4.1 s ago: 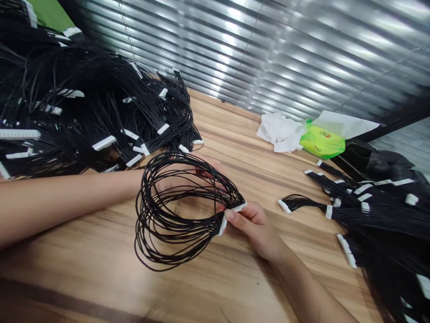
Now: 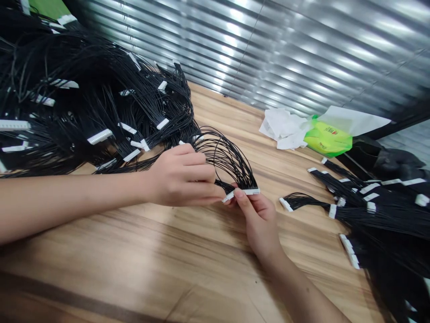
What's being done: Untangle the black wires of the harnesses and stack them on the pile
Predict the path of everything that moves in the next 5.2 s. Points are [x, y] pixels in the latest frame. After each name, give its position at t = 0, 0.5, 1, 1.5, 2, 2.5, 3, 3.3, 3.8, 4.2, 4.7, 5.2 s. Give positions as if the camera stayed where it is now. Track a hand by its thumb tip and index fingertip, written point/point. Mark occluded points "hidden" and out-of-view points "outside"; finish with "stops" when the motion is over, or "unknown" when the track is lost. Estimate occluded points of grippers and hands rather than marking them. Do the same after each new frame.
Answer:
black wire harness with white connectors: [225, 166] [227, 164] [225, 166] [224, 157] [229, 156] [224, 157] [216, 164] [215, 165] [204, 173] [188, 201] [183, 205] [188, 197]
left hand: [221, 195]/[217, 192] [222, 184]/[219, 182] [222, 185]/[210, 188] [194, 149]/[192, 148] [198, 140]/[193, 141] [204, 134]/[195, 129] [214, 142]/[211, 146] [216, 156]/[227, 151] [218, 171]/[223, 163] [217, 184]/[221, 186] [221, 191]/[225, 191] [225, 190]/[223, 189]
right hand: [236, 189]/[229, 194] [235, 188]/[228, 194] [233, 188]/[228, 193] [242, 186]/[236, 189] [250, 189]/[242, 187] [247, 193]/[238, 190] [241, 191]/[232, 195] [237, 190]/[229, 191] [227, 195]/[219, 201] [222, 207]/[217, 223] [221, 209]/[216, 225] [221, 205]/[215, 220]

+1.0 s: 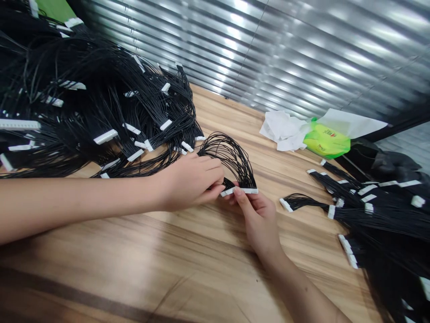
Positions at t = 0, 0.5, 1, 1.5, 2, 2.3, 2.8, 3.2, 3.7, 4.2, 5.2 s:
black wire harness with white connectors: [227, 166] [226, 158] [231, 157] [227, 158] [218, 165] [218, 165] [207, 173] [191, 200] [187, 204] [191, 197] [198, 182]
left hand: [224, 185]/[212, 188] [198, 149]/[195, 149] [201, 141]/[196, 142] [207, 135]/[198, 130] [217, 143]/[214, 146] [219, 157]/[229, 152] [220, 171]/[226, 163] [220, 184]/[224, 186] [224, 191]/[227, 191] [227, 189]/[225, 189] unknown
right hand: [235, 188]/[230, 193] [243, 186]/[237, 189] [251, 189]/[244, 188] [249, 193]/[240, 190] [243, 191]/[234, 195] [239, 189]/[231, 190] [229, 195]/[222, 200] [224, 206]/[219, 222] [223, 208]/[219, 224] [223, 204]/[218, 219] [223, 204]/[211, 206]

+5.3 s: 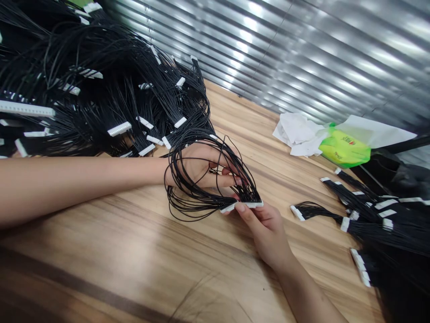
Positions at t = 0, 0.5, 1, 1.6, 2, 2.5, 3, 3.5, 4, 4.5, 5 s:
black wire harness with white connectors: [212, 179] [210, 176] [211, 177] [210, 179] [210, 179] [217, 175] [244, 152] [246, 153] [248, 156] stops
left hand: [241, 182]/[240, 182] [242, 190]/[244, 185] [244, 190]/[246, 183] [247, 191]/[246, 194] [248, 192]/[248, 195] [245, 183]/[250, 185] [234, 141]/[233, 133] [223, 209]/[226, 214] [235, 180]/[232, 176] [233, 177]/[230, 174] [229, 212]/[210, 191]
right hand: [235, 204]/[223, 206] [234, 208]/[223, 205] [236, 209]/[224, 206] [236, 209]/[226, 205] [236, 209]/[225, 206] [240, 204]/[228, 206] [255, 192]/[245, 192] stops

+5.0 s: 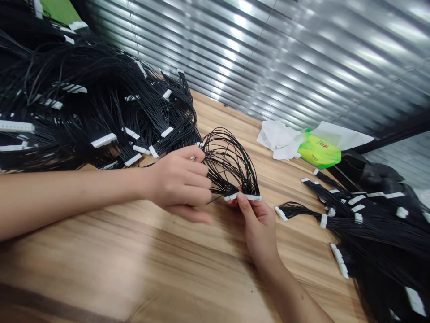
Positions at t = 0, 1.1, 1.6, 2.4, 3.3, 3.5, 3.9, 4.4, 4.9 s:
black wire harness with white connectors: [230, 165] [211, 176] [201, 190] [199, 192] [226, 163] [235, 160] [236, 163] [235, 164] [230, 166]
left hand: [213, 218]/[196, 198] [214, 144]/[215, 154] [221, 174]/[223, 171] [222, 174]/[211, 173] [217, 149]/[223, 155] [215, 154]/[215, 145] [221, 192]/[222, 186] [222, 185]/[217, 184] [221, 188]/[209, 186]
right hand: [239, 194]/[232, 198] [236, 205]/[226, 204] [230, 207]/[221, 215] [229, 208]/[220, 218] [245, 196]/[239, 193] [251, 194]/[245, 191] [247, 194]/[240, 194] [242, 195]/[236, 198] [239, 196]/[232, 200]

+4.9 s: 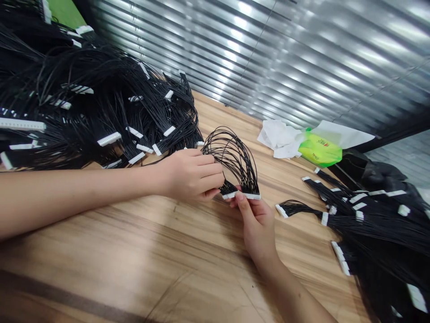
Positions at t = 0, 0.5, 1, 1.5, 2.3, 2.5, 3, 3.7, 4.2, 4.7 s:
black wire harness with white connectors: [230, 163] [236, 158] [226, 165] [224, 169] [222, 168] [215, 174] [214, 171] [213, 174] [214, 175] [209, 177]
left hand: [222, 185]/[210, 183] [197, 185]/[182, 166] [203, 132]/[204, 127] [204, 152]/[214, 150] [214, 143]/[213, 152] [213, 154]/[225, 152] [222, 156]/[232, 157] [228, 158]/[224, 159] [223, 167]/[228, 165] [218, 170]/[232, 175]
right hand: [239, 193]/[232, 197] [254, 189]/[244, 187] [244, 200]/[235, 194] [247, 198]/[237, 194] [244, 198]/[235, 194] [242, 199]/[231, 197] [240, 197]/[231, 195] [241, 197]/[231, 196] [240, 197]/[231, 196] [233, 199]/[223, 201]

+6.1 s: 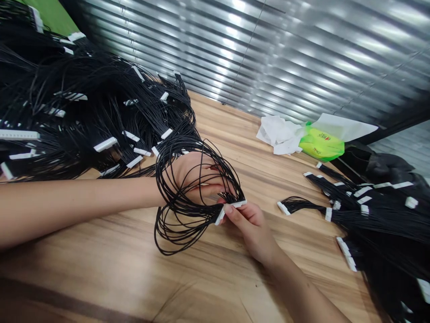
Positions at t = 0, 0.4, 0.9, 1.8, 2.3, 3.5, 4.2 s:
black wire harness with white connectors: [197, 194] [197, 194] [198, 193] [234, 160] [234, 163] [250, 159] [249, 159]
left hand: [226, 188]/[231, 191] [226, 190]/[233, 188] [226, 190]/[232, 189] [219, 197]/[231, 192] [220, 184]/[220, 183] [217, 176]/[230, 161] [208, 168]/[219, 162]
right hand: [224, 206]/[217, 217] [224, 205]/[218, 218] [225, 204]/[219, 214] [245, 188]/[239, 196] [241, 189]/[236, 196] [260, 185]/[253, 189] [262, 185]/[256, 187]

